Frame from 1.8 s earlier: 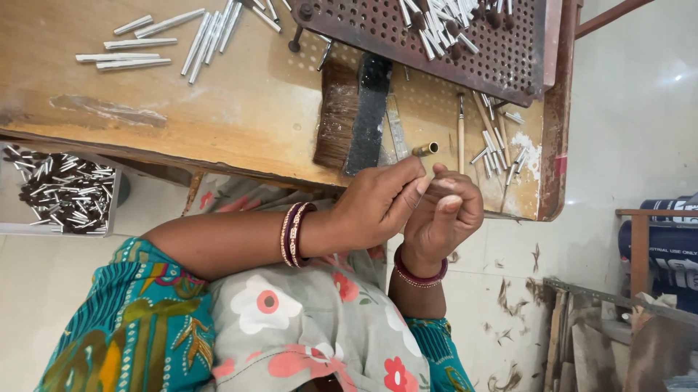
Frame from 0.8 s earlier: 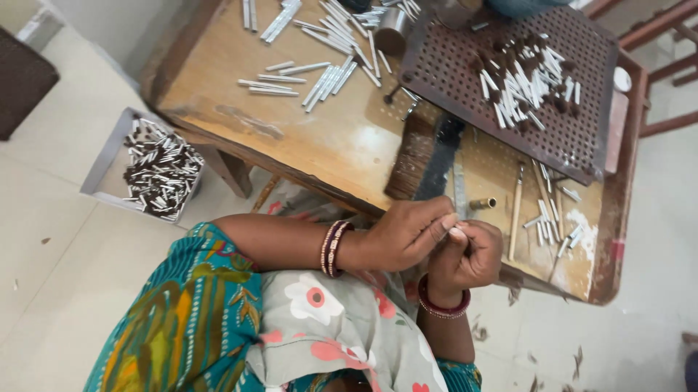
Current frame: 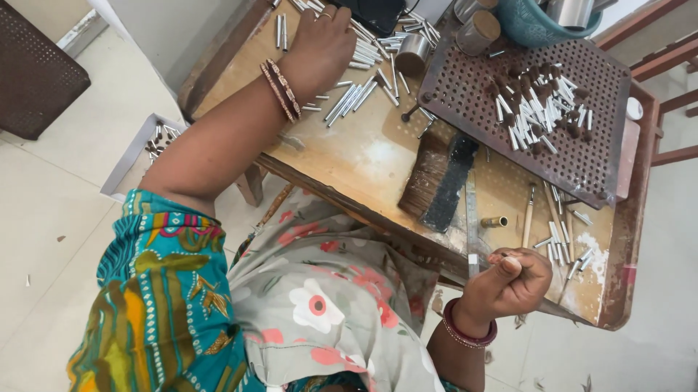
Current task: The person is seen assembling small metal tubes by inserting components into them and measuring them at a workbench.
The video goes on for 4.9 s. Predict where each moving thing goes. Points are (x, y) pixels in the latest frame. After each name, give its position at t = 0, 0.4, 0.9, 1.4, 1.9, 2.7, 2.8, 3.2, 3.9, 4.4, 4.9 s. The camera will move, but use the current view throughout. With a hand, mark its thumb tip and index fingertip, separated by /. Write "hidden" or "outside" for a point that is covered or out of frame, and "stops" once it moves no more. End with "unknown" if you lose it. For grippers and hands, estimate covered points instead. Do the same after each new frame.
small silver metal tube: hidden hidden (461, 228) (457, 249) (456, 252) (453, 246) (454, 250) (451, 249) (434, 183) (432, 187) (441, 219)
small tuft of brown bristles: hidden hidden (479, 249) (464, 256) hidden hidden hidden hidden hidden hidden (439, 212)
wooden stick tool with metal tip: (528, 216) (528, 216) (528, 216) (528, 216) (528, 216) (528, 216) (528, 216) (528, 216) (494, 237) (456, 239) (512, 214)
left hand: (337, 54)/(340, 45) (339, 31)/(342, 30) (450, 232)/(459, 223) (448, 251)/(454, 238) (444, 250)/(452, 241) (448, 253)/(448, 240) (449, 255)/(448, 241) (439, 250)/(452, 247) (433, 195)/(439, 192) (433, 197)/(438, 196) (444, 229)/(430, 232)
right hand: (514, 263)/(516, 258) (512, 265)/(513, 263) (499, 261)/(497, 255) (481, 259)/(476, 251) (470, 255)/(479, 254) (455, 304)/(498, 244) (447, 307)/(485, 241) (454, 258)/(465, 246) (502, 258)/(503, 262) (467, 263)/(477, 262) (490, 248)/(506, 244)

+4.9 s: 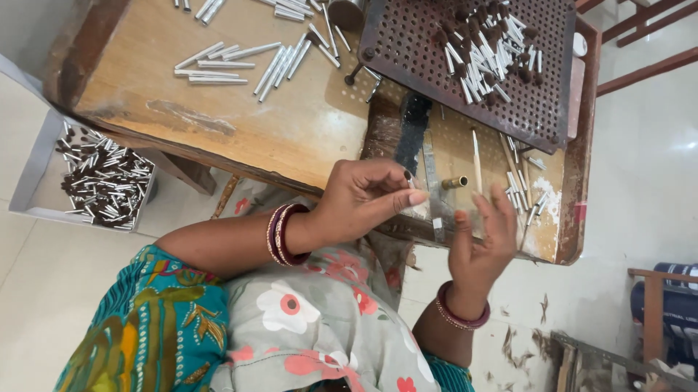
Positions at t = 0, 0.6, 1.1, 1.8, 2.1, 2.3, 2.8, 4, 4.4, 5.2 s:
small silver metal tube: (411, 183) (426, 229) (419, 229) (435, 230) (457, 241) (440, 252) (442, 251) hidden hidden hidden
small tuft of brown bristles: (408, 175) hidden hidden (441, 219) (458, 225) (438, 240) (440, 238) hidden hidden hidden
left hand: (415, 193)/(401, 198) (423, 211)/(420, 208) (416, 201)/(411, 209) (433, 238)/(430, 235) (417, 263)/(421, 238) (394, 268)/(413, 232) (408, 262)/(404, 245) (395, 186)/(406, 108) (362, 149)/(347, 98) (373, 174)/(372, 169)
right hand: (464, 205)/(479, 197) (423, 242)/(426, 230) (418, 244)/(419, 234) (408, 262)/(426, 240) (458, 250)/(465, 247) (444, 261)/(445, 260) (444, 262)/(447, 259) (416, 188)/(425, 175) (382, 190)/(391, 183) (394, 168)/(400, 171)

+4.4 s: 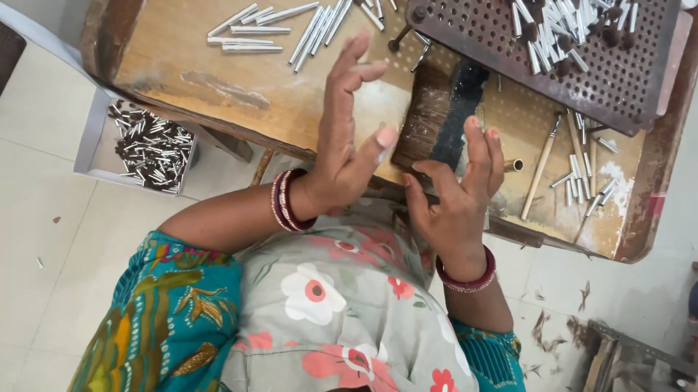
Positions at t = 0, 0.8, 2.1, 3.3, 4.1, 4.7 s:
brass cylinder mould: (511, 166) (511, 166) (511, 166) hidden (524, 164) (538, 169)
small tuft of brown bristles: hidden hidden (481, 215) hidden (524, 167) (536, 166)
left hand: (393, 134)/(380, 73) (404, 159)/(402, 153) (482, 217)/(466, 218) (493, 166)/(537, 135) (428, 98)/(410, 104) (418, 99)/(397, 110)
right hand: (412, 177)/(423, 170) (428, 153)/(434, 156) (465, 227)/(478, 208) (514, 164)/(517, 162) (497, 159)/(517, 154) (504, 161)/(523, 161)

